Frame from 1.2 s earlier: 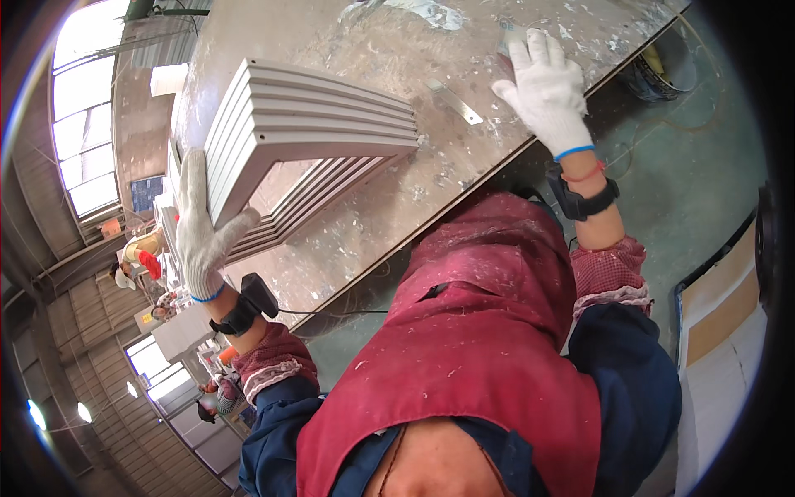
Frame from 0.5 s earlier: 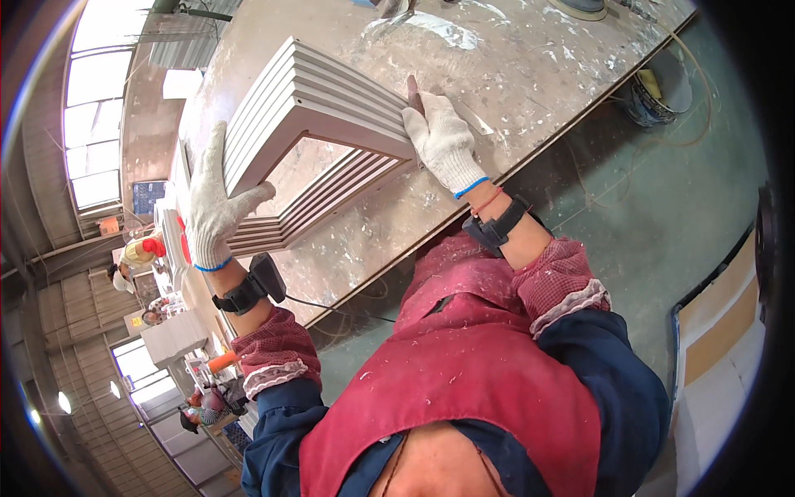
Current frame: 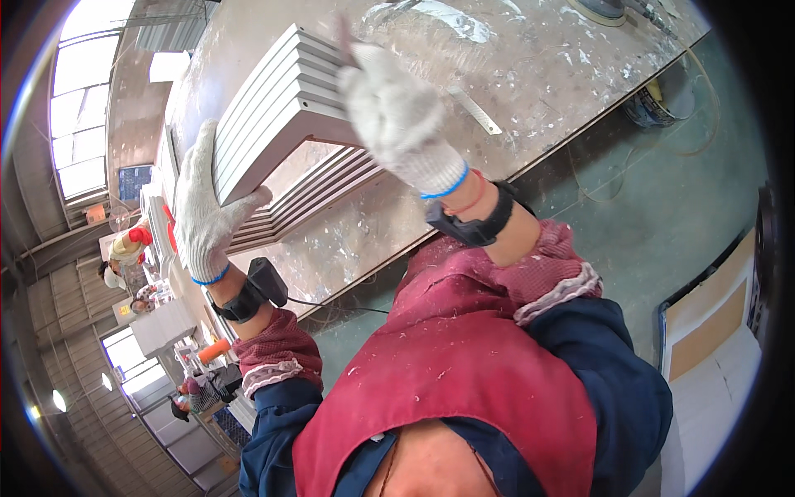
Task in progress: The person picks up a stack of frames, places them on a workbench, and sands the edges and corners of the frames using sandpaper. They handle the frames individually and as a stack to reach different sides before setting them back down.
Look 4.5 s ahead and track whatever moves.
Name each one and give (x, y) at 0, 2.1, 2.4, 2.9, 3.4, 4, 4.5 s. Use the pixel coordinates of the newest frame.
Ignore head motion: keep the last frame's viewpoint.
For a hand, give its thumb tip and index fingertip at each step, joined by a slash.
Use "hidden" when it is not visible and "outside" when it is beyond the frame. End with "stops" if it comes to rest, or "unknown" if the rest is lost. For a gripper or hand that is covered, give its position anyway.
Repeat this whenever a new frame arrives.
stack of white frames: (304, 137) (301, 141) (269, 158) (277, 151) (284, 143) (293, 136) (292, 137)
folded reddish-brown sandpaper: (347, 47) (387, 89) (332, 66) (309, 50) (344, 64) (343, 48) (342, 41)
left hand: (262, 196)/(210, 126) (249, 197)/(202, 135) (244, 193)/(200, 128) unknown
right hand: (351, 86)/(354, 64) (359, 125)/(362, 106) (322, 131)/(336, 100) (302, 122)/(306, 100) (339, 117)/(340, 96) (329, 100)/(337, 72) (334, 90)/(335, 65)

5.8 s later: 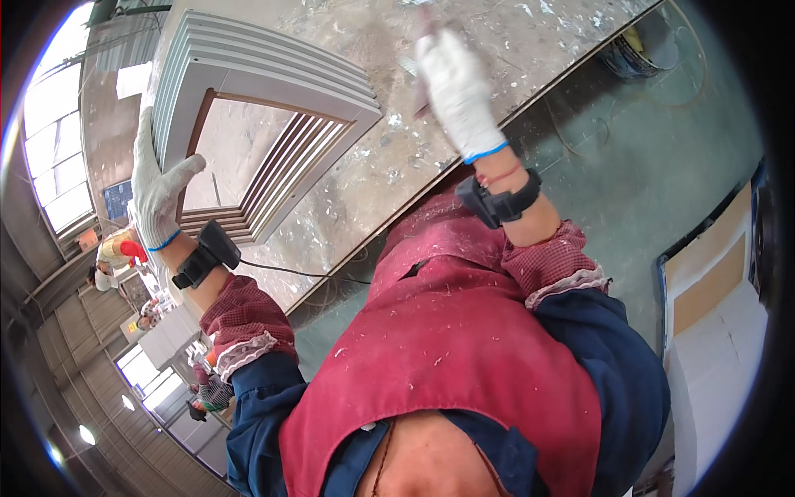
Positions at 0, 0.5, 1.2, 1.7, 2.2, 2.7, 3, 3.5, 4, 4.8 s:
stack of white frames: (258, 124) (254, 122) (254, 121) (255, 128) (255, 121) (248, 123) (251, 150) (264, 181) (287, 208) (268, 219)
folded reddish-brown sandpaper: (425, 43) (379, 97) (355, 56) (313, 37) (361, 67) (313, 10) (296, 48) (273, 103) (335, 36) (270, 121)
left hand: (204, 155)/(155, 111) (202, 152)/(155, 108) (201, 150)/(152, 103) (204, 151)/(157, 104) (202, 154)/(158, 107) (208, 175)/(152, 126) (222, 218)/(163, 171) (238, 242)/(170, 196) (233, 248)/(190, 224) (236, 254)/(201, 230)
right hand: (419, 40)/(413, 50) (346, 122)/(362, 110) (344, 90)/(355, 74) (330, 68)/(332, 56) (356, 78)/(362, 72) (330, 37)/(332, 20) (320, 75)/(313, 58) (309, 109)/(290, 102) (354, 61)/(345, 38) (285, 164)/(263, 149)

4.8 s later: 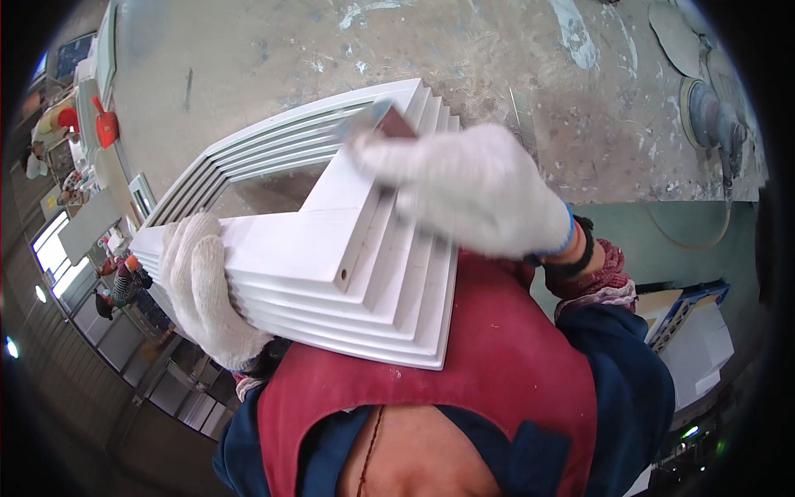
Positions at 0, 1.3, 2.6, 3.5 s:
stack of white frames: (311, 230) (299, 243) (308, 246) (294, 217)
folded reddish-brown sandpaper: (385, 124) (325, 180) (394, 141) (364, 91)
left hand: (255, 261)/(208, 227) (262, 266)/(212, 230) (281, 280)/(235, 272) (248, 238)/(202, 219)
right hand: (393, 212)/(357, 162) (380, 234)/(357, 213) (416, 141)/(382, 109) (394, 134)/(368, 86)

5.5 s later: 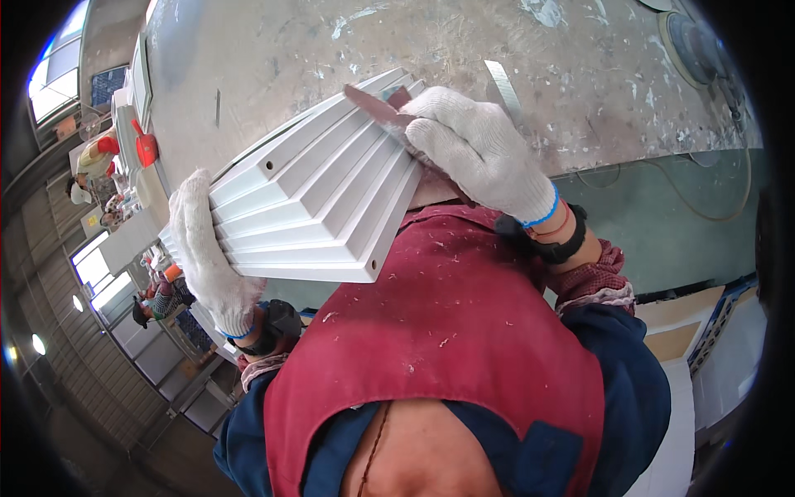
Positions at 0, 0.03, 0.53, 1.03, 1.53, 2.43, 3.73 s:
stack of white frames: (317, 193) (316, 194) (314, 193) (323, 208) (326, 212) (314, 218) (287, 88)
folded reddish-brown sandpaper: (391, 114) (395, 111) (418, 112) (411, 146) (427, 104) outside hidden
left hand: (264, 215)/(195, 178) (265, 216)/(196, 178) (273, 220)/(196, 180) (274, 236)/(216, 202) (273, 240)/(221, 209) (287, 242)/(240, 211) (231, 176)/(218, 160)
right hand: (401, 134)/(391, 123) (401, 142)/(391, 128) (419, 165)/(422, 159) (422, 217)/(430, 206) (433, 141)/(440, 134) outside (529, 40)/(527, 18)

